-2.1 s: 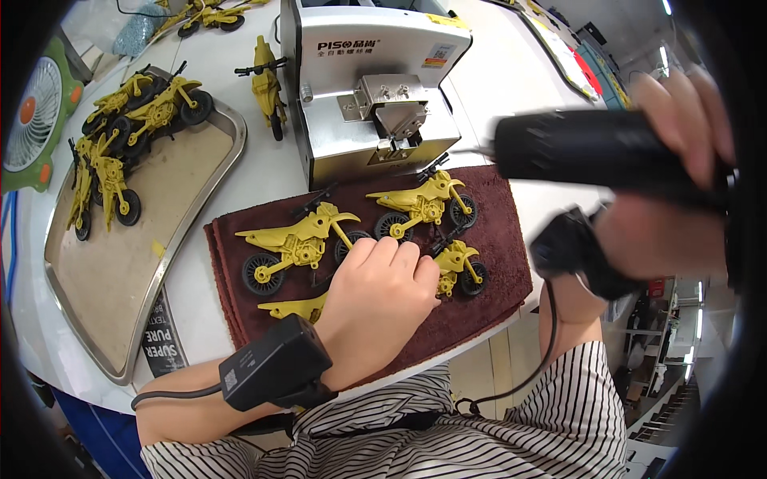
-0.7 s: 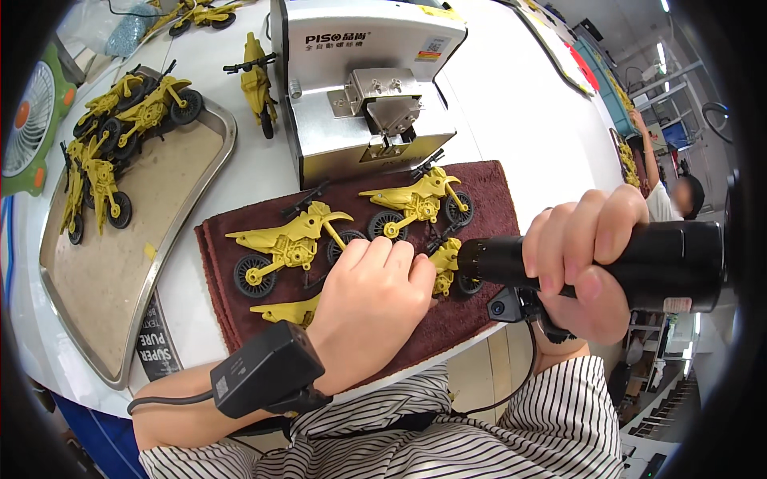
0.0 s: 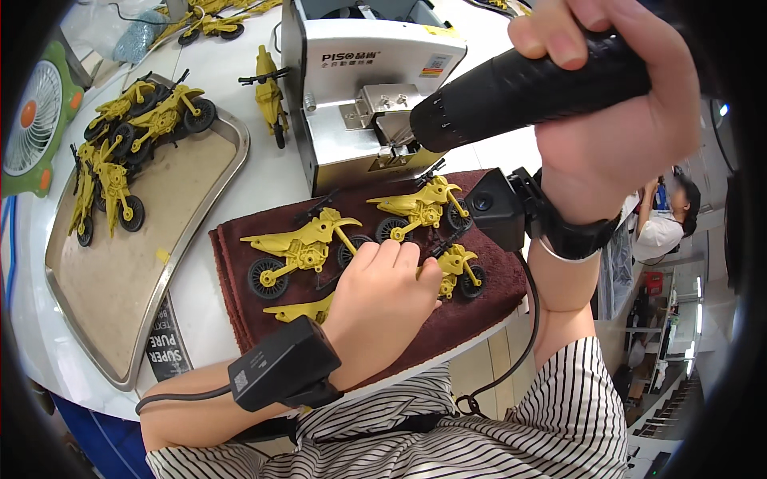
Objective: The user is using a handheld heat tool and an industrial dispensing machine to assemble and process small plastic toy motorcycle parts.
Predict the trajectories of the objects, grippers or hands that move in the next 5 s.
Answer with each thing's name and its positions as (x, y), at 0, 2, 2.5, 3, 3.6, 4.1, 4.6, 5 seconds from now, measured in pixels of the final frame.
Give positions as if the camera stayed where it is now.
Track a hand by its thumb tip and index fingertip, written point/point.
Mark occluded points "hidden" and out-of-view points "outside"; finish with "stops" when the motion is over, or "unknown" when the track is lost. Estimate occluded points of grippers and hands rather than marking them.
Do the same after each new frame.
black electric screwdriver: (545, 84) hidden (543, 91) (545, 76) (611, 166) (558, 162) (511, 175) (514, 176)
left hand: (428, 303)/(429, 269) (435, 318)/(442, 266) (458, 311)/(464, 267) (456, 309)/(463, 267) (456, 317)/(465, 274) (453, 322)/(463, 276) (447, 323)/(461, 277) outside/(622, 428)

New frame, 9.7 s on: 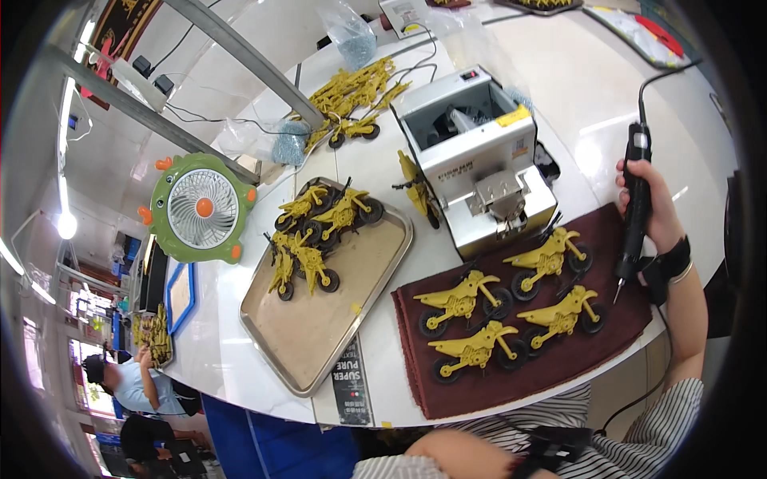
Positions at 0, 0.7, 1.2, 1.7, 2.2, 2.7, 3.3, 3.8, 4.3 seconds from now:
black electric screwdriver: (636, 201) (644, 224) (654, 230) (657, 228) (657, 227) (657, 226) hidden hidden hidden
right hand: (631, 159)/(622, 165) (637, 186)/(628, 191) (643, 190)/(635, 195) stops

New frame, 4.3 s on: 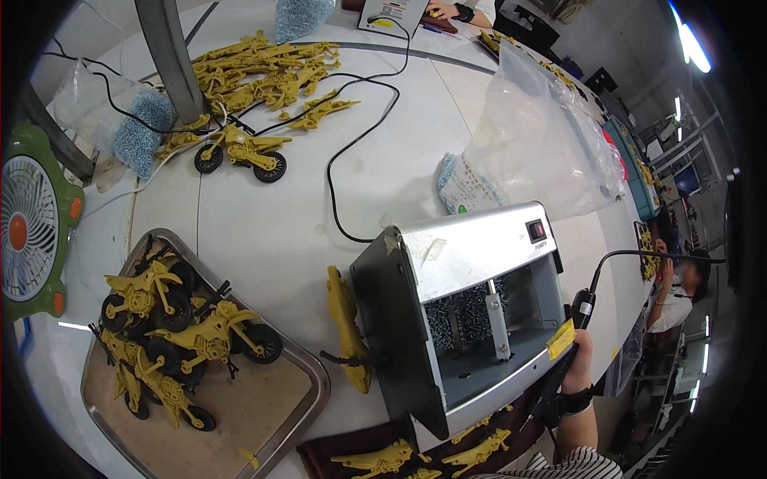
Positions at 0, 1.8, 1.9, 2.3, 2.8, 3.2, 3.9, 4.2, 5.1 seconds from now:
silver screw dispenser machine: (463, 317) (463, 317) (463, 317) (463, 317) (426, 297) (414, 211) (425, 286) (434, 302) (417, 263)

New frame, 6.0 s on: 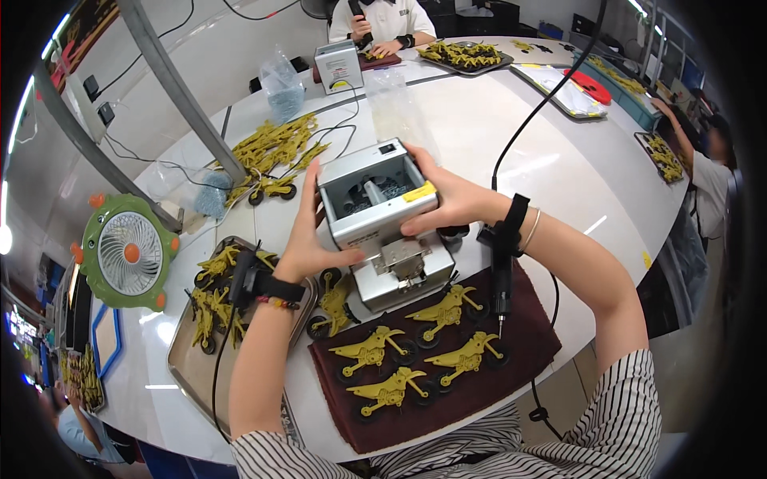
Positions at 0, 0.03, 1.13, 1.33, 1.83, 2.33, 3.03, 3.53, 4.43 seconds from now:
black electric screwdriver: (501, 256) (501, 256) (502, 250) (497, 252) (502, 251) (520, 242) (551, 232) stops
yellow toy motorcycle: (333, 304) (333, 304) (333, 304) (339, 298) (321, 275) (329, 271) (333, 274) (341, 281) (341, 281)
left hand: (364, 255)/(319, 159) (361, 259)/(317, 160) (347, 331)/(331, 268) (350, 317)/(338, 264) (329, 285)/(322, 269) (346, 293)/(318, 236) (353, 313)/(305, 242) (343, 347)/(272, 271) (355, 258)/(311, 184)
right hand: (408, 230)/(406, 145) (404, 234)/(404, 147) (493, 227)/(517, 186) (484, 238)/(511, 182) (494, 241)/(514, 188) (524, 227)/(503, 196) (560, 197)/(546, 183) (565, 201)/(551, 183) (557, 201)/(545, 187)

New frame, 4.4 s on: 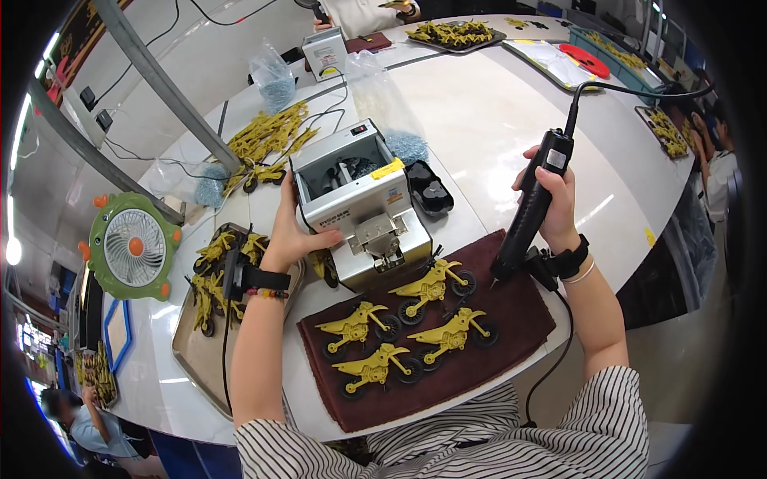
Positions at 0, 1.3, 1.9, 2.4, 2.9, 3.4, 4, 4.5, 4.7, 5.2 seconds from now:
black electric screwdriver: (533, 204) (537, 202) (539, 202) (529, 200) (508, 232) (485, 246) stops
silver screw dispenser machine: (360, 205) (359, 208) (359, 208) (359, 208) (359, 208) (359, 208) (359, 208) (358, 201) (361, 201) (375, 212)
right hand: (539, 169)/(527, 156) (537, 168)/(522, 153) (538, 167)/(521, 148) (520, 166)/(513, 149) (478, 209)/(479, 194) (475, 235)/(490, 205) (481, 217)/(496, 177) (389, 212)/(369, 105) (400, 221)/(366, 109) (412, 201)/(392, 157)

